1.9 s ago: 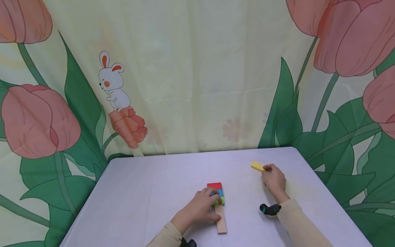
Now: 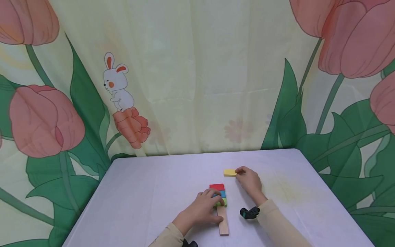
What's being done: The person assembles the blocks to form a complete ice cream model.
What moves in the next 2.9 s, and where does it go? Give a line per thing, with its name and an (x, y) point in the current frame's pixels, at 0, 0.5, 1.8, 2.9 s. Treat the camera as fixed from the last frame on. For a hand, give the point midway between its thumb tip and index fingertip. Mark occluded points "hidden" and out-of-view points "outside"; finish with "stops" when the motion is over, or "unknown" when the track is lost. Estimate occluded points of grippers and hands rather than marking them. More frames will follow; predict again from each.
yellow rectangular block: (230, 173) (223, 174) (216, 175) (216, 177)
left hand: (227, 214) (226, 214) (210, 179) (210, 180)
right hand: (240, 175) (232, 176) (228, 176) (228, 177)

